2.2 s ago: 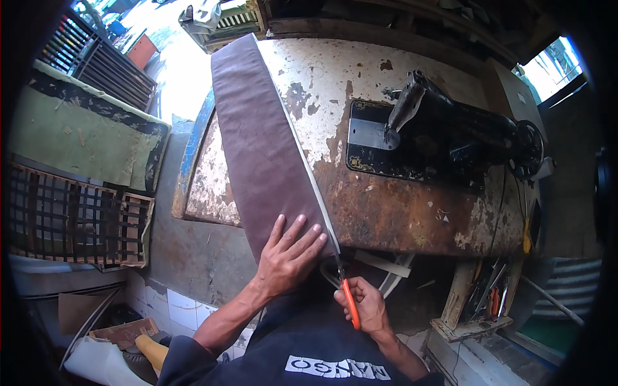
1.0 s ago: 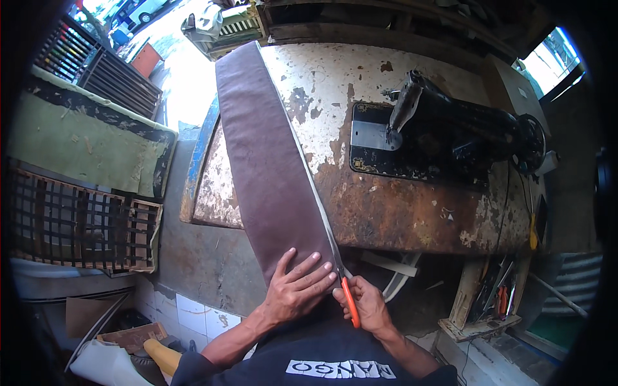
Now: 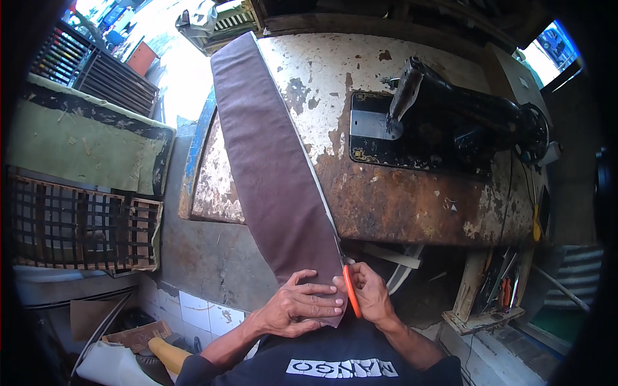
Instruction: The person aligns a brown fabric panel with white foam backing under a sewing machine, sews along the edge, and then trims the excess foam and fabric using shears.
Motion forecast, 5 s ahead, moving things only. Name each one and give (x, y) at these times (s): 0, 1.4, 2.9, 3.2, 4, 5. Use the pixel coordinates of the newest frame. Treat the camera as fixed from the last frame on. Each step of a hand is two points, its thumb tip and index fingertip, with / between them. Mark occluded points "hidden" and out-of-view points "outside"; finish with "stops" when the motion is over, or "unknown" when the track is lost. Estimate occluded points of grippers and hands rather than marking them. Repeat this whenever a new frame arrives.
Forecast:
left hand: (320, 323)/(338, 310) (309, 188)/(294, 151) (323, 238)/(309, 197) (314, 225)/(301, 186) (319, 232)/(307, 192) (318, 243)/(313, 206)

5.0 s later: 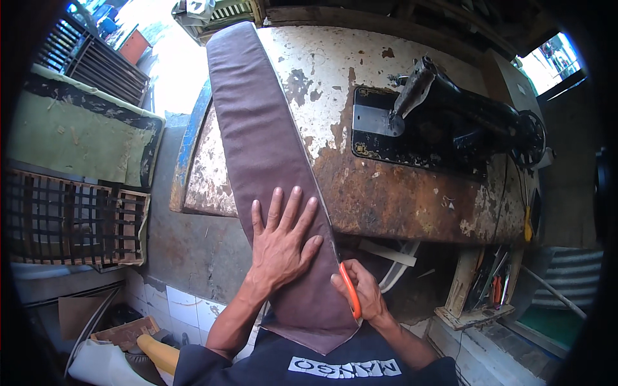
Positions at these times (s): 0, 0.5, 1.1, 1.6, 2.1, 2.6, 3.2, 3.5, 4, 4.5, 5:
orange-handled shears: (343, 268) (351, 279) (351, 284) (351, 281) (349, 271) (347, 266) (346, 258) (346, 257) (344, 260) (343, 259) (340, 263)
right hand: (330, 279)/(338, 272) (339, 291)/(347, 282) (338, 297)/(347, 288) (336, 294)/(347, 288) (335, 282)/(344, 278) (332, 277)/(343, 273) (331, 267)/(342, 271) (331, 266)/(342, 268) (327, 270)/(342, 272) (329, 268)/(341, 269) (325, 276)/(342, 270)

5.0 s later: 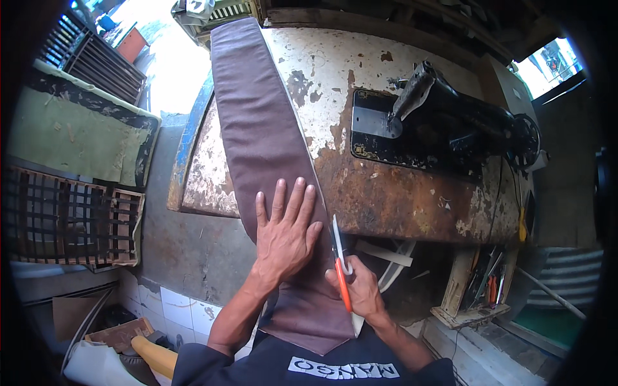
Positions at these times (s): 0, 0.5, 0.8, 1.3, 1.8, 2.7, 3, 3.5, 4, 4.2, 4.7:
long brown foam-backed fabric panel: (275, 176) (275, 178) (277, 178) (285, 191) (289, 201) (282, 205) (278, 208) (285, 219) (288, 227) (288, 228) (286, 235)
thin white foam offcut strip: (340, 246) (342, 241) (345, 239) (344, 245) (343, 240) (339, 243) (338, 242) (337, 241) (350, 250) stops
right hand: (324, 276)/(340, 270) (329, 267)/(340, 272) (336, 267)/(344, 272) (334, 266)/(338, 271) (327, 264)/(341, 272) (323, 266)/(338, 273) (320, 265)/(334, 270) (320, 263)/(332, 271) (318, 265)/(329, 265) stops

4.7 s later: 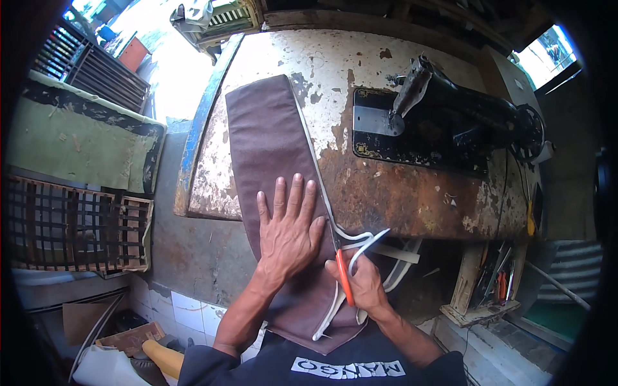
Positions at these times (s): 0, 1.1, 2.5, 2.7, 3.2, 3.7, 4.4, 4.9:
long brown foam-backed fabric panel: (292, 236) (297, 248) (299, 260) (300, 268) (304, 280) (300, 257) (288, 261) (305, 275)
orange-handled shears: (340, 256) (341, 259) (341, 258) (338, 256) (340, 254) (352, 249) (340, 239) (331, 251)
thin white foam offcut strip: (357, 254) (360, 257) (360, 255) (357, 254) (358, 252) (362, 251) (363, 239) (366, 239)
left hand: (320, 219)/(308, 183) (315, 203)/(307, 169) (311, 186)/(304, 154) (312, 193)/(306, 161) (317, 210)/(310, 177) (323, 164)/(309, 142) (282, 153)/(280, 147) (298, 182)/(291, 174)
right hand: (325, 266)/(339, 266) (327, 269)/(340, 271) (326, 266)/(338, 271) (326, 266)/(335, 269) (325, 262)/(335, 268) (330, 260)/(339, 265) (316, 268)/(336, 238) (321, 270)/(339, 239)

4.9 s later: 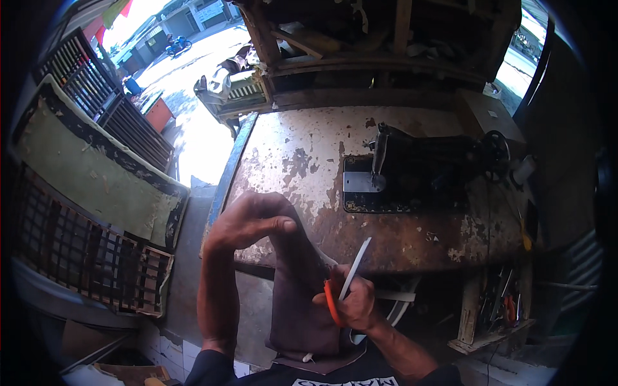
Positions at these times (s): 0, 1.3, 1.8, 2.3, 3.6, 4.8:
long brown foam-backed fabric panel: (299, 294) (320, 285) (316, 269) (298, 293) (296, 293) (183, 355)
orange-handled shears: (329, 289) (371, 243) (430, 223) stops
thin white foam offcut strip: (352, 272) (384, 272) (422, 250) hidden hidden hidden
left hand: (292, 224)/(290, 221) (262, 194)/(252, 195) (232, 170)/(226, 187) (147, 210)/(159, 234) (168, 237)/(166, 262) (233, 294)/(231, 308)
right hand: (316, 297)/(331, 274) (376, 248)/(370, 264) (415, 259)/(426, 258) (298, 296)/(296, 296) (340, 288)/(337, 281) (297, 318)/(285, 307)

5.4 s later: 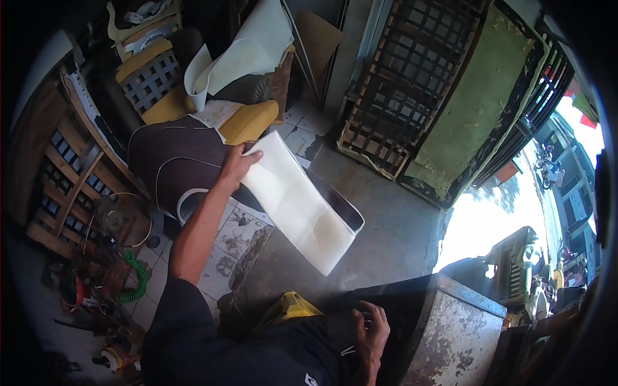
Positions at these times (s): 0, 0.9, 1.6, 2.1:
long brown foam-backed fabric panel: (301, 205) (229, 81) stops
wide brown fabric panel with white foam border: (179, 159) (185, 152) (152, 78) (151, 142)
left hand: (259, 155)/(260, 149) (160, 114)/(157, 118) (125, 11)/(111, 14) (121, 76)/(112, 82)
right hand: (357, 313)/(363, 304) (354, 326)/(360, 316) (343, 345)/(351, 337) (352, 338)/(360, 328)

